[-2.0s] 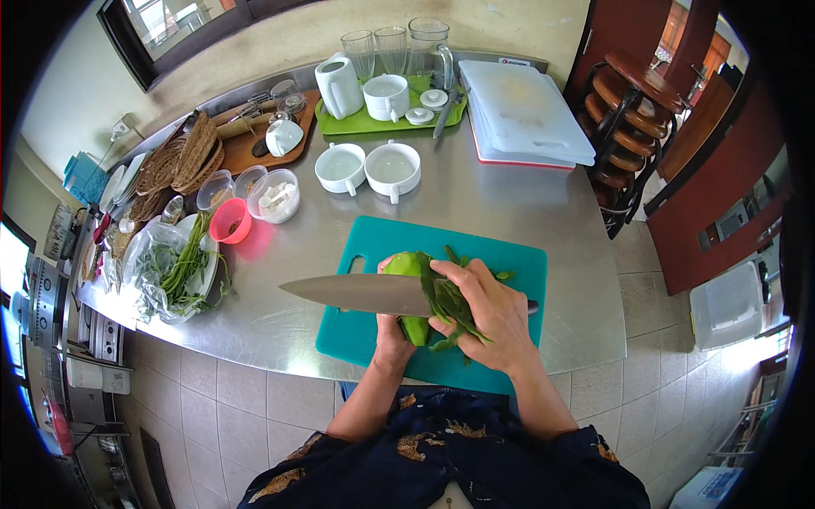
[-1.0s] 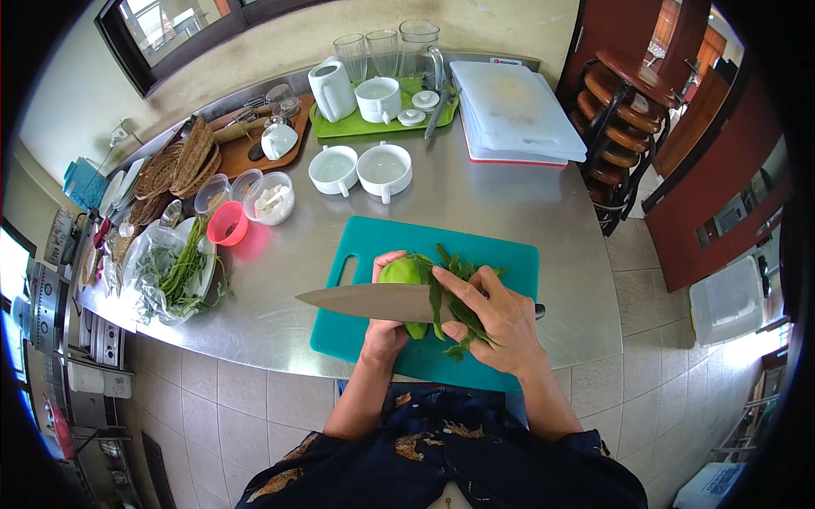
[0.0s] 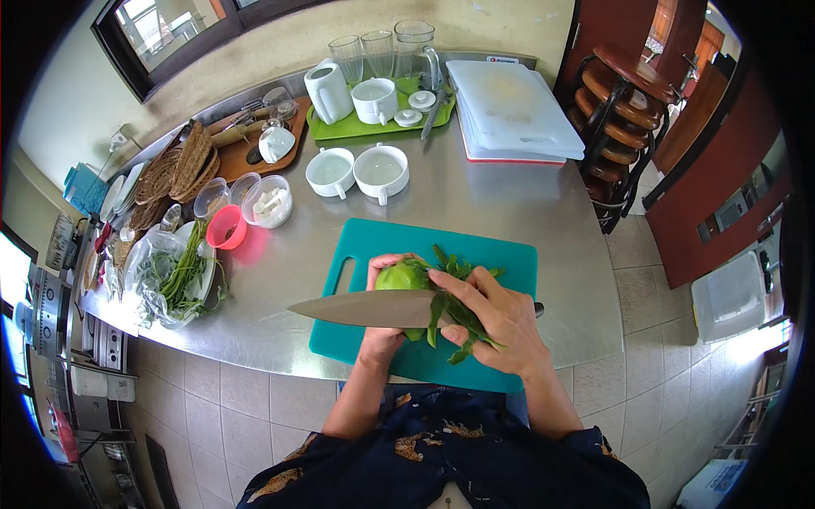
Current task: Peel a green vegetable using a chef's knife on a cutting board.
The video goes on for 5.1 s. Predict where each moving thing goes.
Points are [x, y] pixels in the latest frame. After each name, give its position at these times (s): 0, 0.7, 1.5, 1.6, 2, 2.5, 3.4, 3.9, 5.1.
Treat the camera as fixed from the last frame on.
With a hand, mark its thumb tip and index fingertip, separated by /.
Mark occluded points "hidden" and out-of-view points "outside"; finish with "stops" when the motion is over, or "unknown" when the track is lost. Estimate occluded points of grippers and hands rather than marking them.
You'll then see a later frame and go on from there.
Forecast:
green chayote: [405, 293] [404, 305] [396, 289] [392, 286] [394, 278] [396, 278] [406, 284] [394, 277] [395, 274]
large chef's knife with black handle: [406, 309] [391, 307] [414, 244] [440, 255] [401, 333] [396, 331] [398, 316] [397, 323] [394, 306]
bunch of green peel strips: [458, 314] [445, 315] [454, 284] [462, 280] [448, 339] [440, 338] [443, 329] [440, 333] [439, 320]
left hand: [416, 322]/[401, 258] [430, 338]/[394, 273] [390, 293]/[394, 255] [370, 276]/[391, 252] [359, 255]/[389, 252] [365, 256]/[387, 254] [377, 265]/[407, 262] [365, 262]/[394, 253] [368, 263]/[393, 257]
right hand: [439, 328]/[437, 271] [421, 333]/[439, 283] [441, 267]/[437, 260] [448, 268]/[449, 255] [430, 350]/[427, 299] [421, 347]/[411, 300] [428, 333]/[422, 284] [422, 340]/[418, 290] [420, 326]/[424, 278]

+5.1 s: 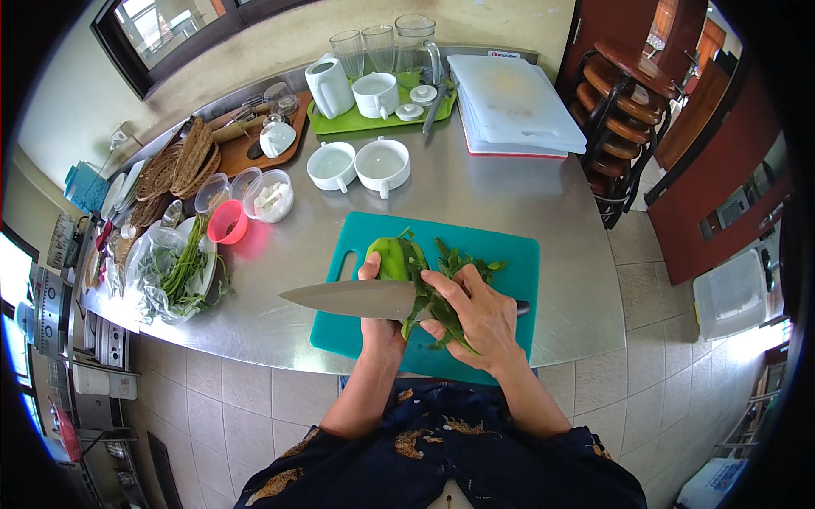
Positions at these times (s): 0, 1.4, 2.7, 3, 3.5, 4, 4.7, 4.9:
green chayote: [396, 267] [401, 302] [399, 305] [414, 285] [397, 300] [406, 297] [395, 274] [393, 275]
large chef's knife with black handle: [395, 299] [393, 300] [397, 305] [413, 251] [398, 294] [423, 235] [473, 243] [484, 239]
bunch of green peel strips: [441, 313] [443, 309] [453, 306] [458, 281] [453, 303] [458, 281] [470, 281] [470, 281]
left hand: [369, 255]/[394, 250] [383, 283]/[387, 271] [409, 302]/[396, 263] [437, 296]/[405, 256] [421, 323]/[395, 260] [414, 291]/[391, 262] [387, 272]/[378, 247] [394, 280]/[373, 246]
right hand: [421, 319]/[425, 270] [423, 320]/[428, 265] [428, 326]/[437, 274] [448, 281]/[452, 248] [441, 321]/[439, 271] [460, 265]/[461, 240] [521, 257]/[489, 217] [526, 247]/[497, 207]

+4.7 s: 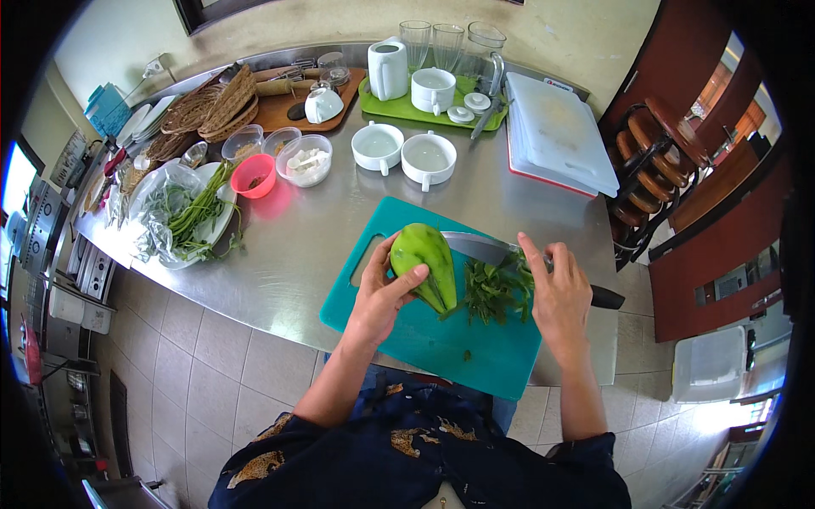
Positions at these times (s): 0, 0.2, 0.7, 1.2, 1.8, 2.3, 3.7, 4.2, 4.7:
green chayote: [424, 266] [423, 267] [419, 266] [413, 264] [413, 272] [403, 273] [416, 266] stops
large chef's knife with black handle: [503, 253] [516, 252] [509, 281] [422, 305] [423, 312] [412, 303] [461, 259] [455, 263] [447, 267]
left hand: [421, 262]/[410, 236] [426, 271]/[407, 234] [388, 247]/[423, 240] [395, 280]/[399, 244] [405, 296]/[383, 258] [403, 312]/[377, 280] [406, 267]/[400, 234] [412, 274]/[402, 236] [412, 279]/[401, 235]
right hand: [542, 277]/[526, 233] [551, 269]/[537, 225] [501, 289]/[504, 273] [446, 339]/[469, 282] [447, 340]/[471, 288] [431, 331]/[459, 283] [475, 298]/[463, 289] [468, 299]/[465, 288] [463, 304]/[461, 279]

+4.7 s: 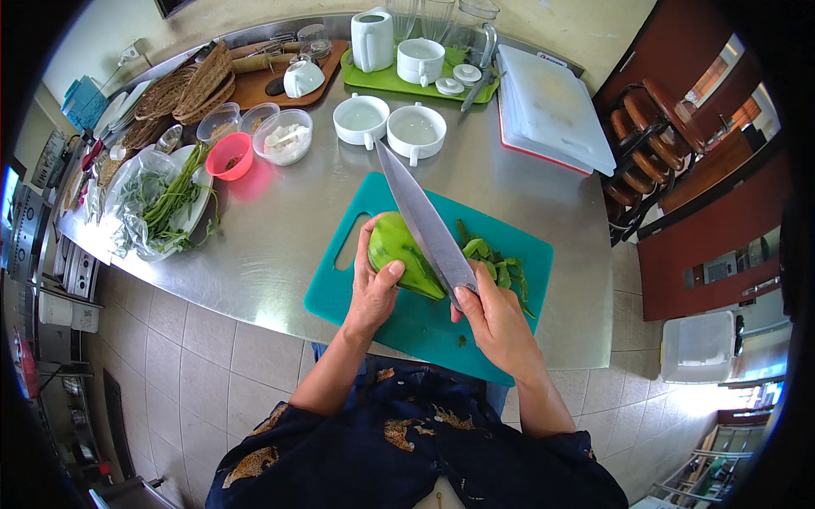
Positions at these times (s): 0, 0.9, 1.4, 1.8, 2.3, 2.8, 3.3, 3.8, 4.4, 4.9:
large chef's knife with black handle: [439, 248] [439, 250] [434, 249] [437, 248] [439, 248] [441, 253] [446, 248] [418, 274] [407, 262] [411, 261]
left hand: [402, 262]/[388, 214] [405, 264]/[391, 217] [404, 267]/[390, 220] [406, 264]/[393, 217] [406, 261]/[387, 220] [406, 260]/[391, 220] [409, 257]/[390, 219] [383, 250]/[360, 221] [389, 250]/[369, 221] [392, 250]/[366, 224]
right hand: [458, 288]/[454, 261] [459, 290]/[458, 266] [456, 291]/[454, 263] [455, 288]/[455, 251] [454, 279]/[446, 250] [455, 280]/[443, 254] [458, 278]/[448, 251] [436, 306]/[458, 252] [451, 295]/[439, 257] [455, 292]/[451, 254]

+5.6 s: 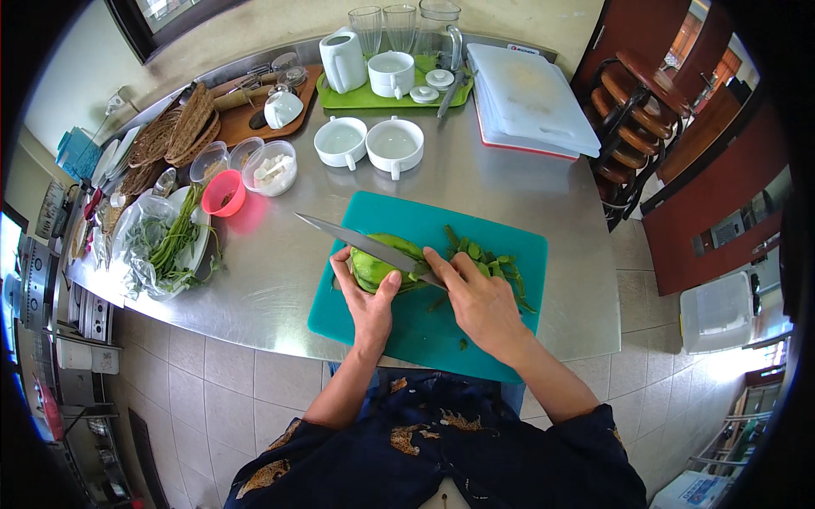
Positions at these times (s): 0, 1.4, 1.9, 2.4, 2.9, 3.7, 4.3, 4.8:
green chayote: [386, 262] [405, 254] [410, 261] [405, 260] [410, 265] [415, 267] stops
large chef's knife with black handle: [395, 258] [462, 230] [473, 208] [415, 299] [417, 305] [416, 294] [417, 306] [409, 304]
left hand: [394, 270]/[356, 247] [405, 271]/[376, 226] [418, 281]/[394, 229] [415, 282]/[383, 227] [424, 289]/[396, 232] [427, 307]/[397, 238] [431, 300]/[405, 241] [434, 299]/[409, 240]
right hand: [449, 288]/[431, 252] [469, 277]/[464, 271] [498, 270]/[495, 225] [484, 307]/[459, 261] [487, 306]/[462, 268] [479, 307]/[465, 271] [485, 310]/[461, 271] [478, 302]/[449, 265]

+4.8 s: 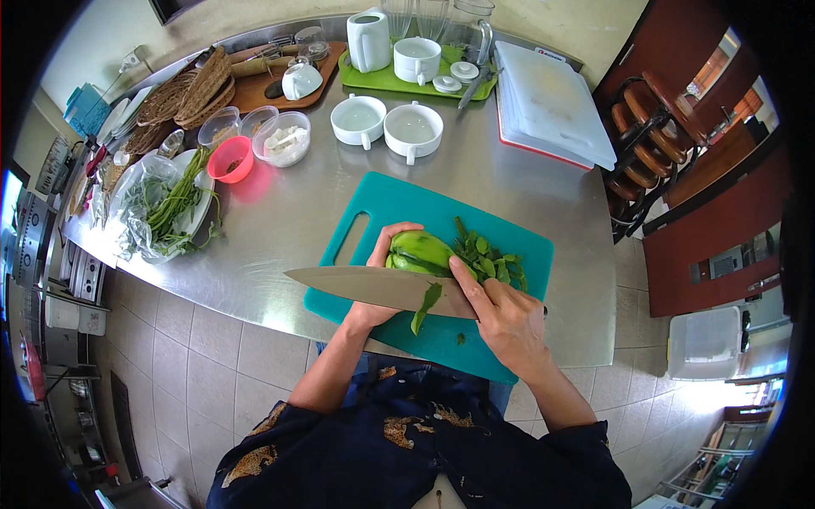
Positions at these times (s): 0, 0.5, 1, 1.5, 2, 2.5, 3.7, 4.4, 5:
green chayote: [422, 256] [420, 253] [414, 259] [423, 256] [425, 256] [425, 258] [446, 262] [456, 253] [459, 250]
large chef's knife with black handle: [409, 291] [401, 281] [413, 265] [413, 291] [412, 288] [407, 283] [471, 233] [496, 237] [498, 236]
left hand: [434, 289]/[415, 227] [434, 294]/[409, 224] [438, 294]/[410, 229] [436, 286]/[418, 228] [439, 294]/[420, 230] [439, 308]/[422, 233] [441, 290]/[448, 227] [454, 288]/[461, 218] [468, 285]/[475, 220]
right hand: [478, 297]/[455, 257] [473, 292]/[448, 249] [461, 304]/[453, 249] [477, 296]/[452, 260] [476, 298]/[453, 258] [476, 295]/[450, 254] [489, 275]/[479, 257] [505, 277]/[491, 267] [508, 270]/[493, 254]

